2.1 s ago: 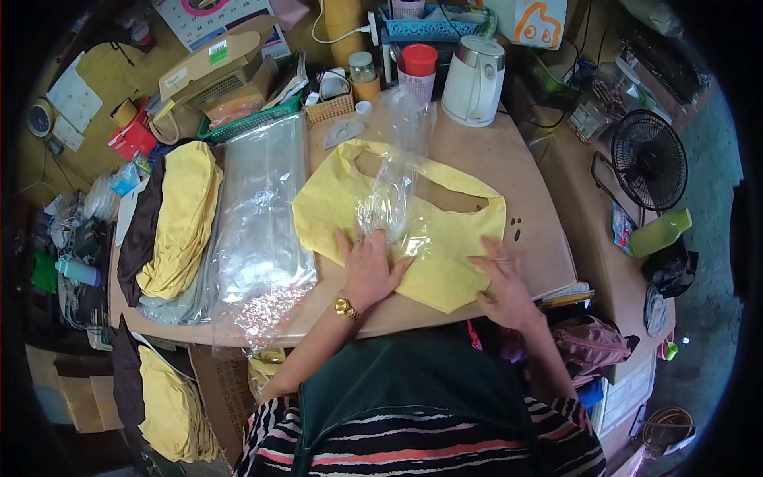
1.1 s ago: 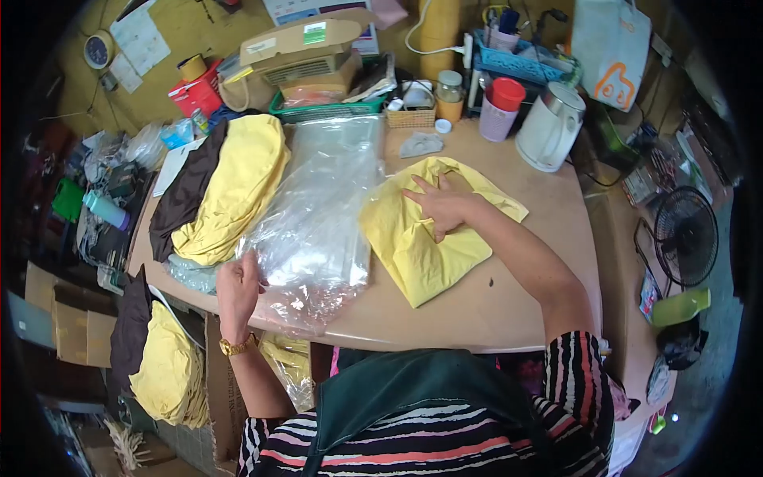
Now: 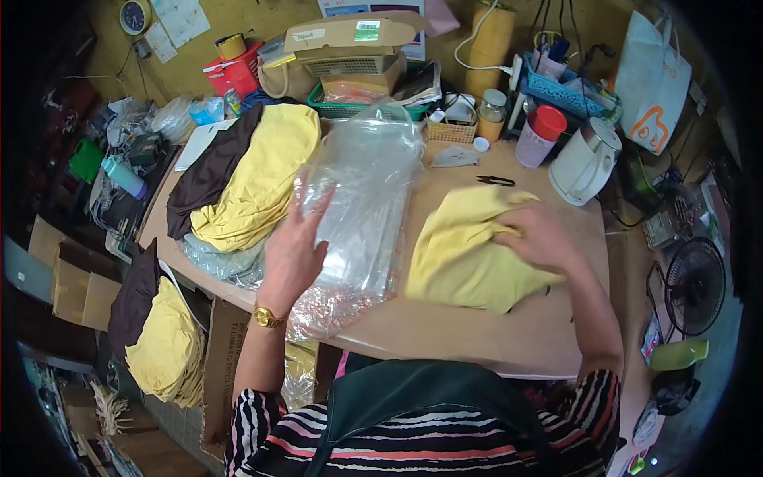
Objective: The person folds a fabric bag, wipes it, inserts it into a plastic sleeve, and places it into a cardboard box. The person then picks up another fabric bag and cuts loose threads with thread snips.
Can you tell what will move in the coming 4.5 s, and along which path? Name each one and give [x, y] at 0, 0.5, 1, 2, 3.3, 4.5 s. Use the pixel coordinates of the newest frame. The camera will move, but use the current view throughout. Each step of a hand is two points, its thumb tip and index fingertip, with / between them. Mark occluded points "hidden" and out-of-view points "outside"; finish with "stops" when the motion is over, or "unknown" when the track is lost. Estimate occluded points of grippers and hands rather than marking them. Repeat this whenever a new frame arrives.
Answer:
yellow fabric bag: [477, 253] [433, 224] [498, 241] [485, 286] [541, 281] [510, 285]
clear plastic sleeve: [355, 191] [413, 212] [460, 252] [492, 302] [545, 296] [524, 290]
left hand: [319, 246]/[329, 186] [441, 288]/[488, 263] [461, 347]/[485, 305] [600, 281]/[593, 273] [469, 301]/[479, 298] [440, 315]/[448, 303]
right hand: [495, 237]/[495, 230] [468, 218]/[460, 202] [510, 214]/[514, 198] [440, 297]/[438, 251] [492, 269]/[499, 235] [501, 246]/[521, 210]

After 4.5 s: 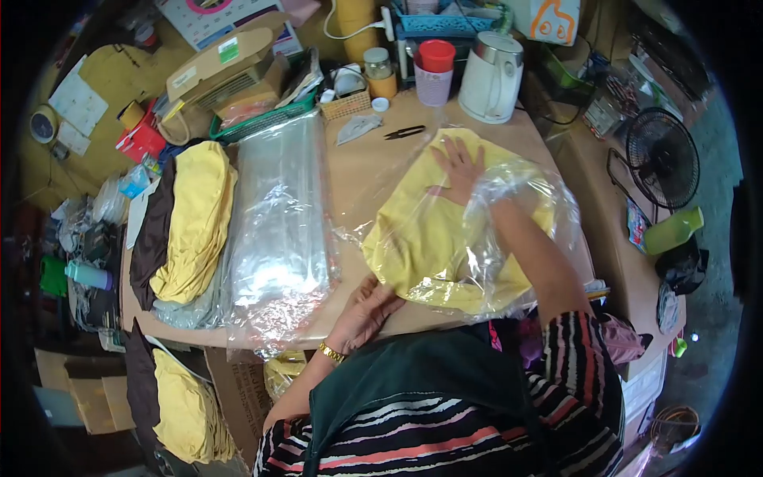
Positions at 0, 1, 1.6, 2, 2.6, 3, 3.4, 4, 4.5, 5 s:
yellow fabric bag: [451, 227] [443, 225] [426, 226] [424, 227] [368, 200] [332, 252] [337, 250] [343, 249] [346, 248] [348, 229]
clear plastic sleeve: [467, 227] [456, 237] [450, 226] [449, 228] [417, 195] [378, 238] [378, 235] [382, 233] [385, 232] [366, 205]
left hand: [385, 284]/[392, 268] [354, 263]/[353, 253] [361, 257]/[368, 254] [345, 255]/[360, 251] [256, 188]/[259, 185] [280, 318]/[256, 301] [302, 253]/[293, 226] unknown
right hand: [430, 192]/[438, 150] [390, 253]/[373, 214] [405, 190]/[411, 150] [426, 243]/[419, 206] [563, 159]/[559, 158] [531, 225]/[528, 225] [573, 215]/[583, 199] [510, 170]/[513, 152] [476, 176]/[504, 159] [415, 58]/[409, 59]

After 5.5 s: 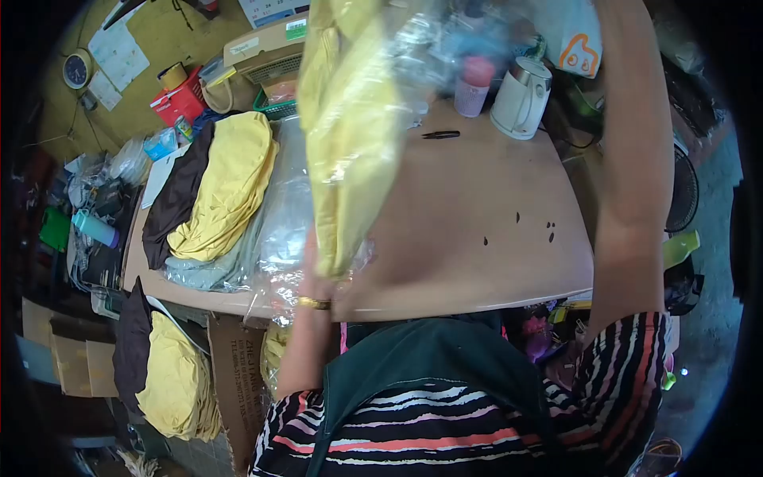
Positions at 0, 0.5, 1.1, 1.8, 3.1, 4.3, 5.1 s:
yellow fabric bag: [348, 131] [350, 215] [371, 222] [384, 223] [391, 224] [356, 217] [355, 222]
clear plastic sleeve: [370, 119] [398, 226] [409, 203] [418, 200] [429, 203] [389, 222] [381, 225]
left hand: [332, 219]/[332, 198] [444, 224]/[457, 176] [302, 137]/[282, 134] [256, 144]/[246, 137] [246, 132]/[234, 137] [443, 239]/[460, 203] [438, 206]/[446, 200]
right hand: [553, 26]/[554, 28] [476, 216]/[465, 220] [531, 174]/[528, 180] [555, 184]/[549, 182] [567, 197]/[571, 187] [478, 166]/[479, 167] [467, 168]/[429, 171]

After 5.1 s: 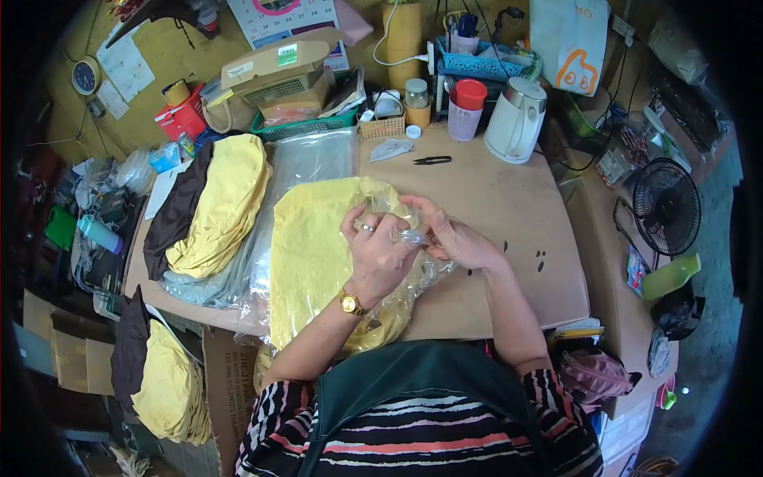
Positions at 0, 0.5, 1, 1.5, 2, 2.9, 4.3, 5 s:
yellow fabric bag: [327, 256] [328, 256] [329, 254] [325, 255] [325, 254] [330, 258] [476, 239] [471, 235]
clear plastic sleeve: [352, 260] [350, 259] [347, 257] [342, 256] [343, 257] [344, 260] [435, 242] [437, 236]
left hand: [411, 241]/[418, 236] [413, 254]/[404, 253] [434, 259]/[420, 229] [408, 242]/[409, 233] [418, 257]/[421, 246] [424, 261]/[433, 253] [329, 239]/[331, 243] [361, 240]/[353, 252]
right hand: [435, 206]/[404, 206] [455, 204]/[456, 182] [409, 242]/[415, 248] [437, 250]/[436, 242] [432, 241]/[436, 239] [441, 243]/[438, 251] [505, 230]/[515, 198] [473, 227]/[485, 206]

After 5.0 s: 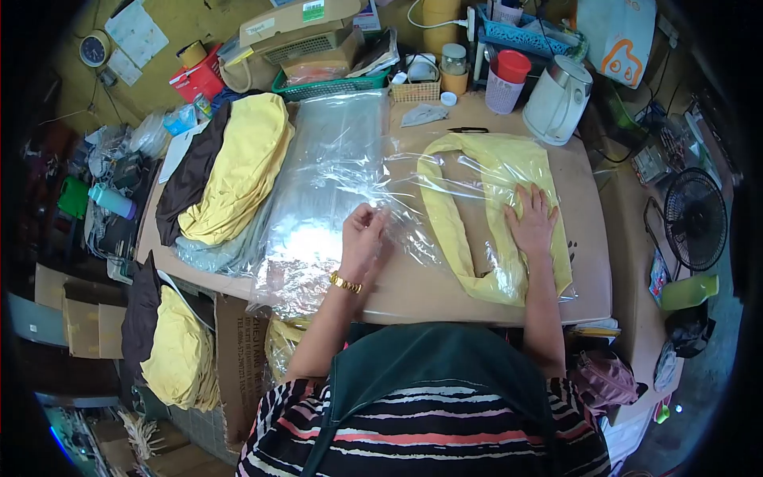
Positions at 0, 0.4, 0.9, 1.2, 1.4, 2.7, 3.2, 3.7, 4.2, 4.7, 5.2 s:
yellow fabric bag: [507, 217] [506, 217] [508, 227] [492, 225] [498, 229] [278, 324] [286, 348] [296, 342] stops
clear plastic sleeve: [471, 215] [467, 217] [479, 223] [467, 223] [470, 223] [262, 346] [269, 367] [299, 347] stops
yellow fabric bag with brown lining out: [227, 171] [227, 171] [227, 171] [227, 171] [227, 171] [227, 171] [227, 171] [227, 171] [228, 166] [254, 155] [409, 214]
black thread snips: [469, 129] [469, 129] [469, 129] [469, 129] [469, 129] [469, 129] [469, 129] [469, 129] [462, 135] [503, 133] [468, 254]
left hand: [389, 212]/[380, 224] [370, 245]/[368, 237] [449, 218]/[439, 182] [419, 216]/[407, 184] [413, 214]/[398, 184] [278, 386]/[269, 390] [296, 409]/[284, 422] [213, 304]/[193, 301] [250, 188]/[245, 186] [303, 168]/[303, 159] [241, 456]/[231, 443]
right hand: [507, 207]/[522, 187] [508, 207]/[522, 186] [495, 164]/[498, 152] [479, 171]/[484, 153] [478, 176]/[484, 156] [244, 317]/[238, 320] [293, 357]/[292, 347] [375, 199]/[368, 189] [469, 143]/[472, 136] [477, 127]/[468, 136] [480, 255]/[454, 237]

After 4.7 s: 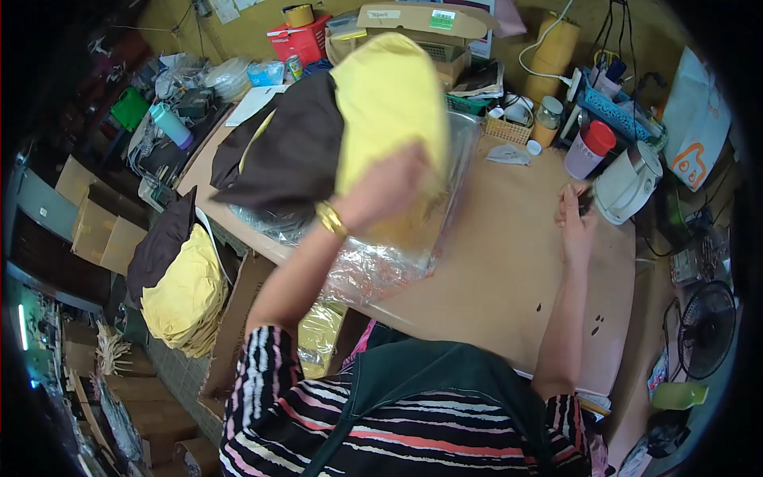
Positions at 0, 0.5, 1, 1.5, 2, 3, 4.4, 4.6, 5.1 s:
yellow fabric bag with brown lining out: [343, 134] [468, 243] [477, 252] [558, 170] [491, 263] stops
black thread snips: [584, 202] [512, 298] [614, 280] [717, 247] [603, 307] [505, 295] [514, 295] [520, 262] [548, 246]
left hand: [408, 167]/[408, 159] [314, 447]/[312, 432] [297, 230]/[271, 187] [370, 122]/[372, 115] [368, 395]/[385, 410] outside [476, 362]/[496, 351] [415, 357]/[432, 352] [389, 348]/[391, 356]
right hand: [567, 188]/[556, 194] [523, 302]/[507, 278] [586, 234]/[592, 234] [701, 219]/[700, 212] [602, 320]/[597, 304] [497, 293]/[500, 286] [502, 293]/[505, 286] [507, 262]/[516, 260] [540, 242]/[536, 243]

